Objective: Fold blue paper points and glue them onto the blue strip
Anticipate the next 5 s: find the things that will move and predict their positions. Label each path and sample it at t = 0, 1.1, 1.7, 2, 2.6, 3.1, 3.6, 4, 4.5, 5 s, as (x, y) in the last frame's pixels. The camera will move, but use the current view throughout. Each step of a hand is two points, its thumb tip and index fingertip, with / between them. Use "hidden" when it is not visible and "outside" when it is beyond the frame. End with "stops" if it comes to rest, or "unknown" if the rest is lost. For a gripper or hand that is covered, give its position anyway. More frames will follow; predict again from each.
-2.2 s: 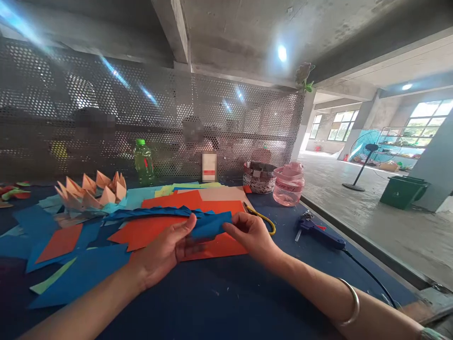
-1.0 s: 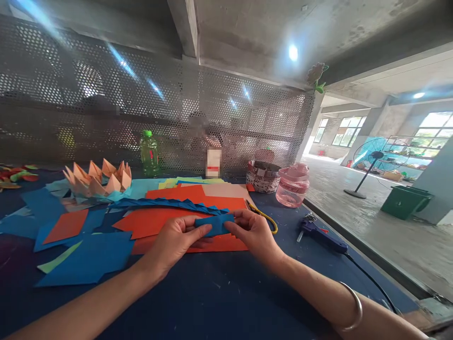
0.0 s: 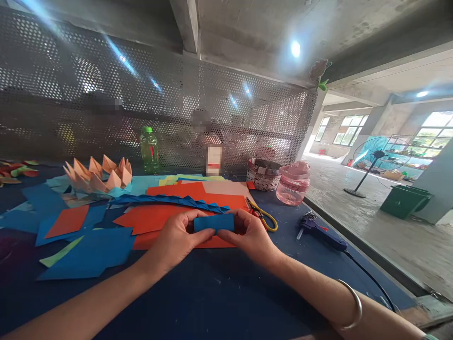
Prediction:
small folded blue paper: (214, 223) (204, 211) (215, 223) (214, 224) (217, 221) (214, 218) (210, 222) (211, 222) (210, 226) (209, 226)
left hand: (218, 229)/(215, 224) (208, 218)/(203, 210) (219, 231)/(215, 220) (217, 233)/(211, 219) (212, 230)/(207, 217) (208, 229)/(207, 217) (216, 231)/(213, 221) (215, 232)/(212, 224) (216, 237)/(211, 240) (215, 236)/(205, 241)
right hand: (218, 233)/(223, 222) (229, 216)/(234, 207) (221, 234)/(224, 213) (222, 233)/(225, 213) (225, 229)/(229, 210) (227, 224)/(230, 208) (226, 228)/(228, 211) (228, 227)/(229, 211) (222, 236)/(223, 214) (225, 236)/(225, 213)

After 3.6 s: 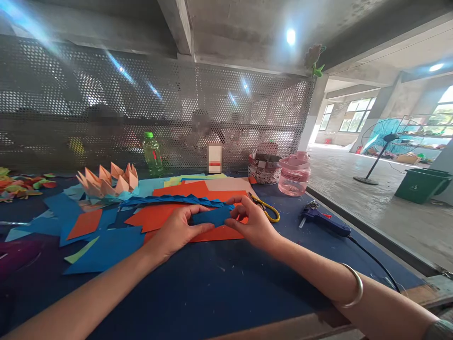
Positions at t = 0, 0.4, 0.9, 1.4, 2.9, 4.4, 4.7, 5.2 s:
small folded blue paper: (212, 216) (212, 216) (211, 220) (211, 220) (223, 208) (209, 218) stops
left hand: (217, 223)/(215, 215) (216, 225)/(214, 219) (218, 230)/(214, 233) (216, 229)/(208, 234) (204, 213)/(198, 219) (216, 231)/(222, 219) (216, 223)/(218, 213) (216, 227)/(220, 214)
right hand: (227, 221)/(228, 205) (228, 220)/(229, 204) (223, 229)/(223, 208) (226, 228)/(225, 207) (232, 217)/(232, 199) (219, 235)/(213, 239) (223, 232)/(212, 234) (219, 231)/(219, 230)

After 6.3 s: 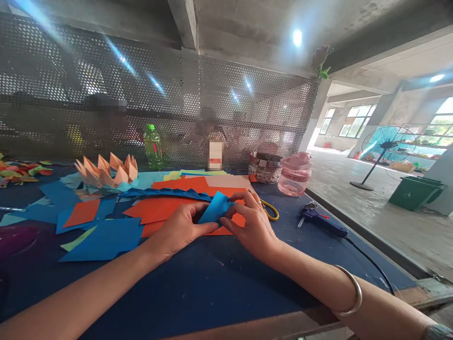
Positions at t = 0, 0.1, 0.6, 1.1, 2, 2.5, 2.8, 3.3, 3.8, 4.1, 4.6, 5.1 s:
small folded blue paper: (214, 209) (214, 209) (214, 210) (217, 210) (220, 208) (223, 205) (223, 209) (221, 213) (222, 209) (222, 214) (211, 204) (211, 204)
left hand: (223, 224)/(225, 211) (223, 224)/(225, 213) (223, 225)/(223, 217) (222, 225)/(222, 218) (221, 223)/(215, 227) (217, 214)/(209, 221) (219, 217)/(216, 222) (220, 222)/(217, 227) (219, 219)/(211, 225) (220, 221)/(219, 219) (211, 211)/(206, 212) (211, 209)/(210, 208)
right hand: (224, 219)/(228, 220) (223, 219)/(228, 220) (223, 219)/(228, 220) (220, 222)/(232, 196) (220, 222)/(228, 200) (222, 221)/(228, 202) (222, 222)/(228, 203) (221, 227)/(224, 203) (220, 226)/(227, 210) (218, 229)/(224, 210) (224, 229)/(224, 205) (224, 222)/(219, 224)

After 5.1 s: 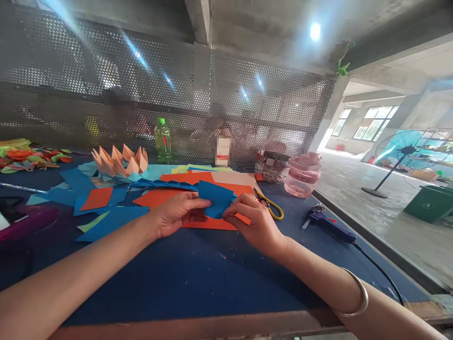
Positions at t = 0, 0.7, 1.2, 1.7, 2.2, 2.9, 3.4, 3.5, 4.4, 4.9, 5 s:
small folded blue paper: (216, 198) (220, 199) (221, 200) (222, 201) (219, 199) (218, 197) (220, 199) (220, 199) (220, 201) (228, 192) (229, 192)
left hand: (215, 203)/(215, 202) (223, 209)/(226, 207) (225, 213)/(226, 212) (226, 213)/(227, 211) (227, 212)/(226, 214) (222, 207)/(222, 206) (223, 207)/(227, 206) (223, 207)/(226, 206) (226, 208)/(224, 211) (215, 195)/(210, 187) (215, 195)/(212, 188)
right hand: (228, 217)/(223, 218) (229, 209)/(234, 211) (228, 210)/(235, 215) (229, 210)/(235, 215) (227, 212)/(237, 208) (232, 205)/(240, 192) (219, 218)/(221, 222) (220, 219)/(222, 222) (218, 222)/(222, 228) (228, 207)/(231, 219) (229, 206)/(232, 218)

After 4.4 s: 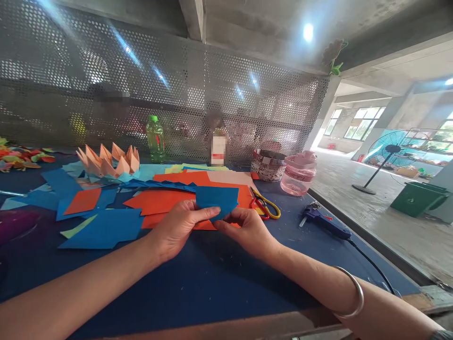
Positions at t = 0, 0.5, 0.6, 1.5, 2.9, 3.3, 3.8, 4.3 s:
small folded blue paper: (217, 201) (225, 192) (226, 192) (221, 196) (223, 199) (221, 199) (220, 199) (219, 194)
left hand: (223, 209)/(222, 212) (212, 195)/(206, 187) (212, 195)/(208, 188) (224, 209)/(216, 209) (219, 209)/(215, 198) (218, 201)/(211, 187) (217, 203)/(212, 214) (220, 207)/(219, 209)
right hand: (215, 223)/(219, 229) (225, 207)/(228, 220) (226, 206)/(229, 219) (220, 213)/(223, 225) (216, 221)/(219, 225) (219, 218)/(230, 226) (217, 219)/(228, 227) (221, 213)/(226, 219)

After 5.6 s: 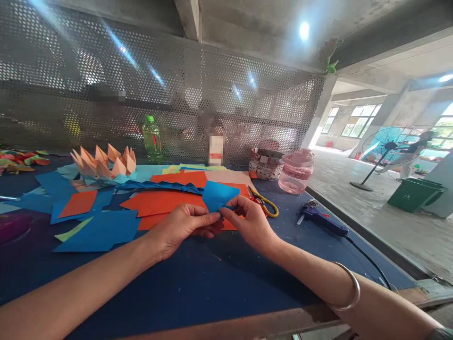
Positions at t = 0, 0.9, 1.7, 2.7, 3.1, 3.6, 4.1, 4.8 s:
small folded blue paper: (218, 195) (218, 196) (219, 198) (223, 205) (223, 210) (217, 210) (210, 205) (216, 206)
left hand: (223, 215)/(223, 224) (224, 218)/(223, 225) (224, 220)/(215, 227) (215, 207)/(212, 213) (213, 205)/(211, 212) (215, 205)/(216, 206) (212, 203)/(210, 205) (218, 207)/(218, 207)
right hand: (222, 210)/(226, 214) (221, 211)/(226, 211) (224, 210)/(233, 199) (223, 216)/(227, 195) (224, 208)/(228, 194) (231, 208)/(230, 193) (219, 221)/(214, 222) (221, 216)/(227, 218)

